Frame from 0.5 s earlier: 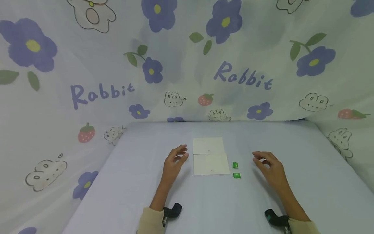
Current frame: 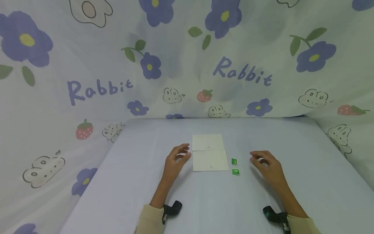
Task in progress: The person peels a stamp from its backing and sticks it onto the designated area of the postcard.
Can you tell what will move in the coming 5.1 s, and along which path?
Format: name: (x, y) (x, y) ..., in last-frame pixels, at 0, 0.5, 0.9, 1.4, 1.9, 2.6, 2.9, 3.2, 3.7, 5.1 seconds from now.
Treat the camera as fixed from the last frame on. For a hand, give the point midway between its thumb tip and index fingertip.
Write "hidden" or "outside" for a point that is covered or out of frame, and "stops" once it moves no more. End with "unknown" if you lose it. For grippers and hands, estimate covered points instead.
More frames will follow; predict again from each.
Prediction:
left hand: (183, 150) (185, 152) (187, 154) (188, 154) (190, 155) (192, 156) (192, 156) (193, 157) (194, 157) (197, 159)
right hand: (246, 157) (243, 161) (242, 162) (242, 163) (241, 164) (239, 165) (239, 166) (239, 166) (238, 167) (235, 170)

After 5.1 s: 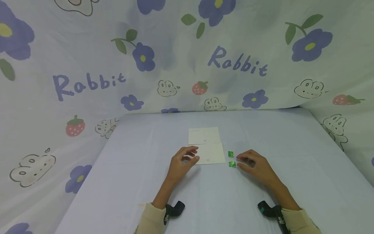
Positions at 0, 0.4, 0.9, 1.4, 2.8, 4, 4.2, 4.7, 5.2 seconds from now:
green stamp: (232, 164) (232, 164) (232, 164) (232, 164) (231, 161) (229, 160) (229, 161) (226, 162) (224, 164)
left hand: (193, 153) (194, 154) (195, 155) (195, 156) (197, 156) (202, 161) (205, 161) (208, 163) (209, 165)
right hand: (232, 163) (232, 164) (230, 165) (230, 165) (229, 163) (226, 163) (227, 163) (223, 165) (221, 167)

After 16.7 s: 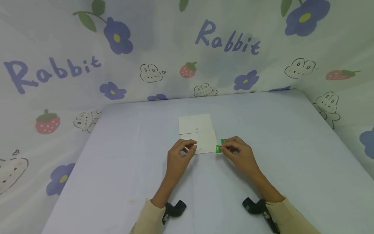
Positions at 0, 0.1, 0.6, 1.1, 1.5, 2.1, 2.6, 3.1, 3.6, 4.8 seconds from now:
green stamp: (219, 149) (219, 149) (219, 149) (220, 147) (221, 146) (221, 145) (221, 144) (221, 144) (220, 138) (219, 132)
left hand: (190, 145) (187, 143) (177, 134) (175, 130) (172, 126) (174, 126) (175, 128) stops
right hand: (215, 150) (216, 150) (217, 149) (217, 149) (218, 147) (219, 146) (219, 145) (218, 144) (218, 138) (216, 132)

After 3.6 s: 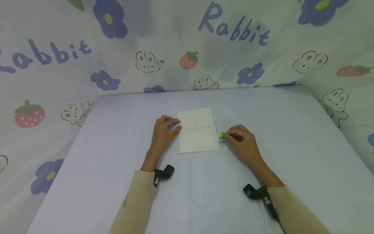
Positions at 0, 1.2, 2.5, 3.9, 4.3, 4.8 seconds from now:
green stamp: (222, 136) (221, 130) (219, 126) (217, 123) stops
right hand: (220, 136) (218, 130) (216, 126) (214, 123) stops

